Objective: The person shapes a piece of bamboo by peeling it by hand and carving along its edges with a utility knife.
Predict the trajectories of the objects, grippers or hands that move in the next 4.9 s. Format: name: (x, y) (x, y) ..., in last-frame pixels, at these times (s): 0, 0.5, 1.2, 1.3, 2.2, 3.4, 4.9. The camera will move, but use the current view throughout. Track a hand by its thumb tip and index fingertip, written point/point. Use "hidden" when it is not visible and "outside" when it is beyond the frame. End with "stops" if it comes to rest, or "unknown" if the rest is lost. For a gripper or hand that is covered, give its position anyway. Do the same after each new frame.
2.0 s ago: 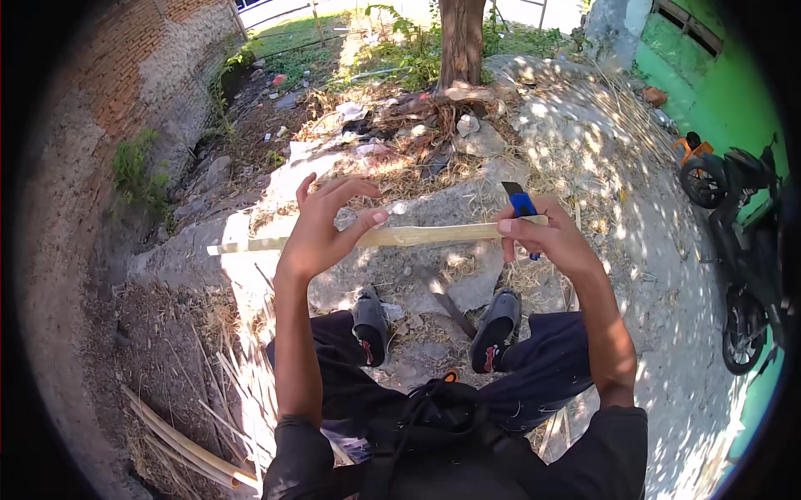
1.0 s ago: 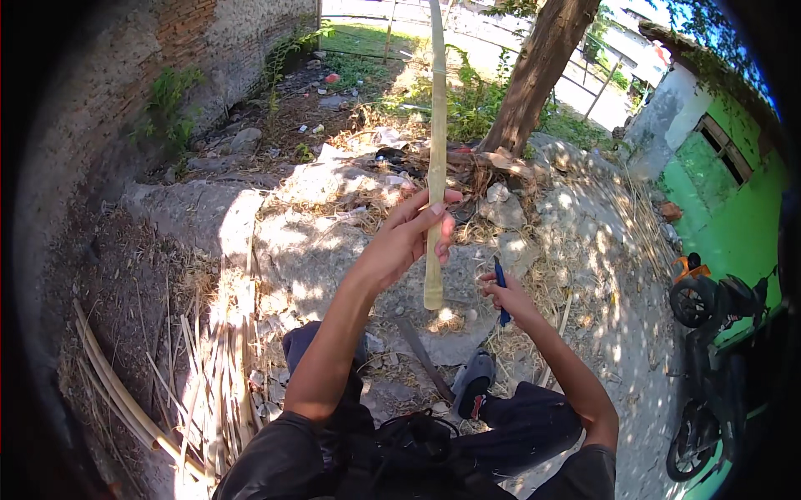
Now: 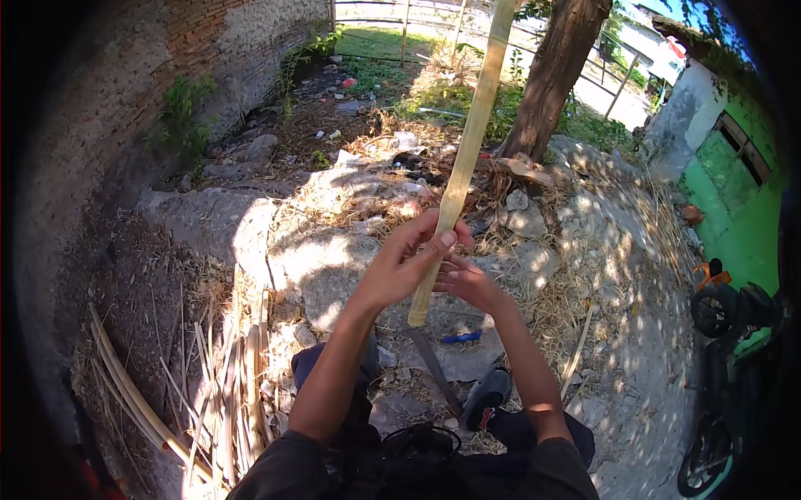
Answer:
long flat bamboo strip: (472, 140) (510, 117) (610, 122) (614, 128) (649, 179) (650, 196) (562, 161)
left hand: (452, 233)/(465, 236) (451, 227)/(459, 206) (474, 263)/(474, 258) (487, 272)/(488, 263) (516, 278)/(521, 278) (523, 283)/(520, 262) (517, 272)/(508, 273)
right hand: (450, 278)/(432, 263) (477, 239)/(467, 227) (589, 193)/(563, 180) (590, 196)/(565, 181) (569, 218)/(568, 242) (586, 200)/(571, 237) (542, 212)/(538, 214)

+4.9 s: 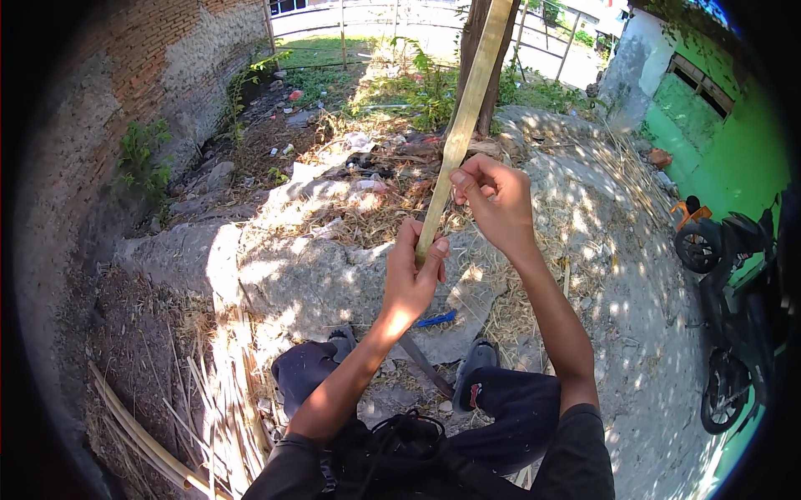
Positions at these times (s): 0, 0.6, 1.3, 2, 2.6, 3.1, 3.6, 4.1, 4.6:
long flat bamboo strip: (466, 120) (457, 117) (446, 115) (464, 111) (463, 109) (458, 110) (473, 113) (479, 110) (494, 110)
left hand: (444, 240)/(437, 243) (444, 238)/(436, 242) (444, 240)/(435, 242) (450, 245)/(441, 247) (448, 243)/(441, 245) (450, 244)/(441, 246) (453, 247)/(443, 249) stops
right hand: (454, 175)/(453, 178) (469, 166)/(459, 163) (456, 169)/(449, 167) (458, 171)/(456, 172) (478, 170)/(481, 166) (464, 171)/(457, 168) (462, 177)/(461, 176) (465, 187)/(469, 178) (474, 183)/(478, 169)

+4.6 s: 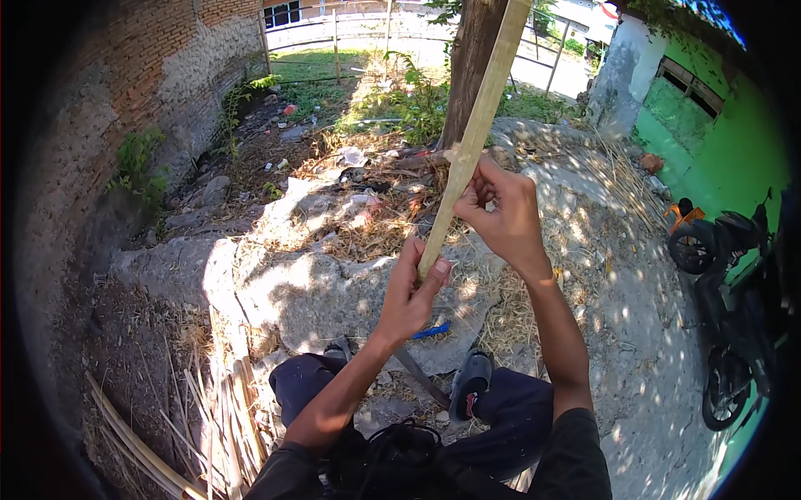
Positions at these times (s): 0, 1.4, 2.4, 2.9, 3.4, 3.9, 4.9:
long flat bamboo strip: (478, 125) (430, 127) (438, 124) (449, 125) (425, 125) (429, 149) (312, 248)
left hand: (443, 260)/(435, 261) (435, 255)/(429, 255) (438, 257)/(432, 262) (439, 253)/(437, 259) (417, 247)/(424, 263) (404, 258)/(440, 284) (285, 201)/(319, 183)
right hand: (460, 196)/(463, 182) (440, 194)/(438, 177) (445, 188)/(448, 177) (454, 180)/(459, 171) (446, 183)/(439, 170) (422, 212)/(415, 193) (418, 301)/(417, 290)

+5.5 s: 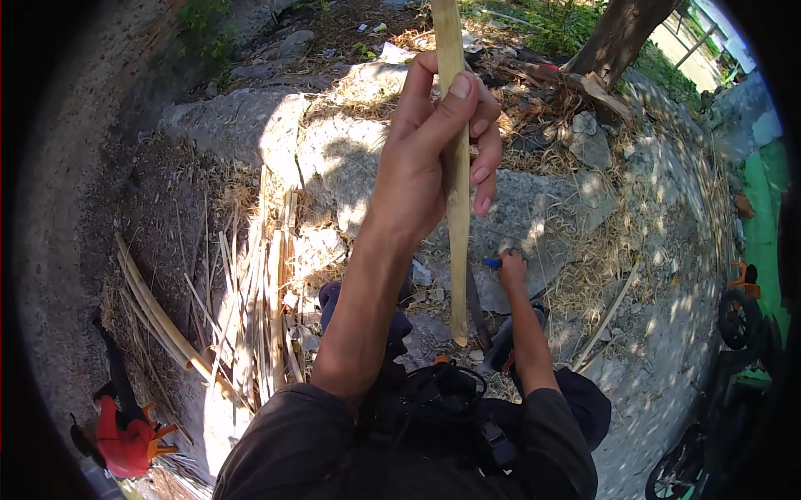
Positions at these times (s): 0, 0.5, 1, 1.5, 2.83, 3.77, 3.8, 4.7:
long flat bamboo strip: (456, 125) (453, 125) (515, 167) (604, 261) (588, 277) stops
blue utility knife: (496, 262) (516, 256) (642, 258) (617, 359) (583, 344) (577, 335) stops
left hand: (460, 70)/(481, 75) (472, 78)/(468, 89) (531, 114)/(523, 121) (636, 229)/(621, 244) (628, 229)/(616, 243) (628, 232)/(615, 244) (627, 233)/(614, 243) (630, 244)/(617, 245)
right hand: (503, 267)/(501, 258) (522, 258)/(524, 252) (643, 229)/(623, 236) (633, 359)/(604, 342) (578, 338)/(579, 329) (577, 325)/(578, 317) stops

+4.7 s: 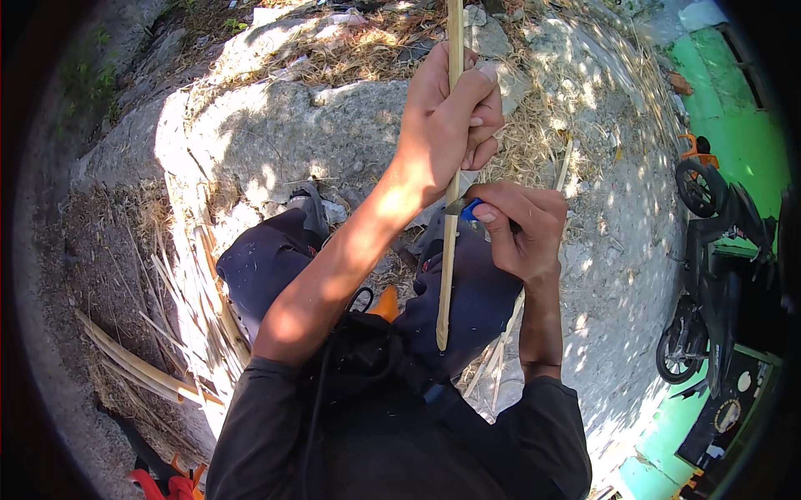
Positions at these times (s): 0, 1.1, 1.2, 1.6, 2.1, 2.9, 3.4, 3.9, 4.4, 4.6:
long flat bamboo strip: (454, 131) (442, 131) (442, 132) (444, 121) (439, 120) (429, 105) (425, 94) (395, 78) (350, 35) (314, 9)
blue utility knife: (474, 211) (462, 210) (461, 218) (464, 203) (447, 219) (445, 195) (465, 191) (429, 201) (511, 142) (492, 129)
left hand: (495, 69)/(480, 77) (479, 57)/(465, 74) (478, 56)/(462, 74) (486, 47)/(466, 57) (476, 51)/(460, 59) (466, 30)/(454, 36) (469, 21)/(455, 29) (430, 2)/(415, 8) outside outside
right hand: (472, 201)/(474, 194) (460, 202)/(461, 196) (458, 209)/(459, 202) (458, 202)/(464, 191) (447, 215)/(452, 206) (443, 195)/(448, 185) (466, 182)/(461, 177) (433, 189)/(430, 183) (502, 131)/(482, 135) (501, 122)/(491, 145)

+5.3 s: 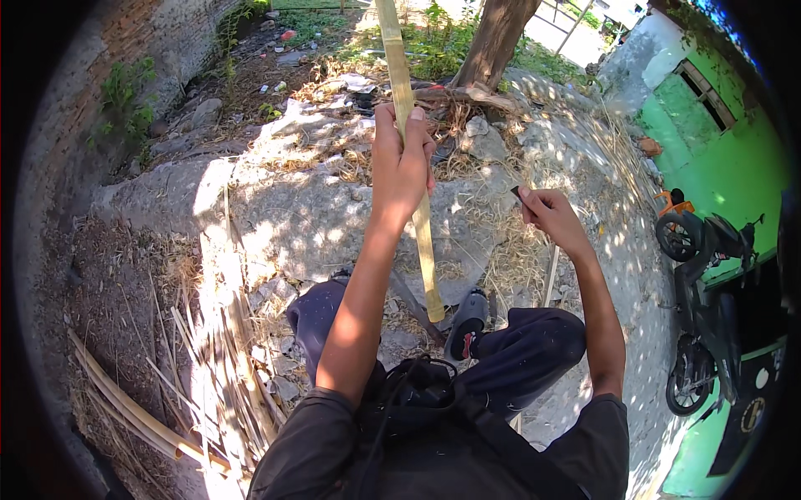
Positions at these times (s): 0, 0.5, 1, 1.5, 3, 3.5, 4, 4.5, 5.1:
long flat bamboo strip: (404, 112) (370, 90) (452, 48) outside (391, 74) (391, 76) (389, 75) (404, 77) (404, 78)
blue utility knife: (521, 196) (471, 258) (492, 221) (541, 200) (542, 224) (537, 224) (535, 224) (530, 227) (525, 232)
left hand: (418, 110)/(416, 123) (400, 115)/(399, 120) (458, 160)/(461, 168) (400, 115)/(380, 143) (369, 133)/(386, 164) (367, 133)/(385, 169) (366, 134)/(386, 169) (378, 137)/(397, 171) (384, 140)/(402, 173)
right hand: (514, 200)/(526, 220) (437, 268)/(428, 254) (462, 211)/(455, 198) (534, 169)/(520, 166) (533, 200)/(519, 212) (526, 199)/(511, 212) (526, 200)/(511, 213) (515, 207)/(505, 219) (507, 214)/(498, 221)

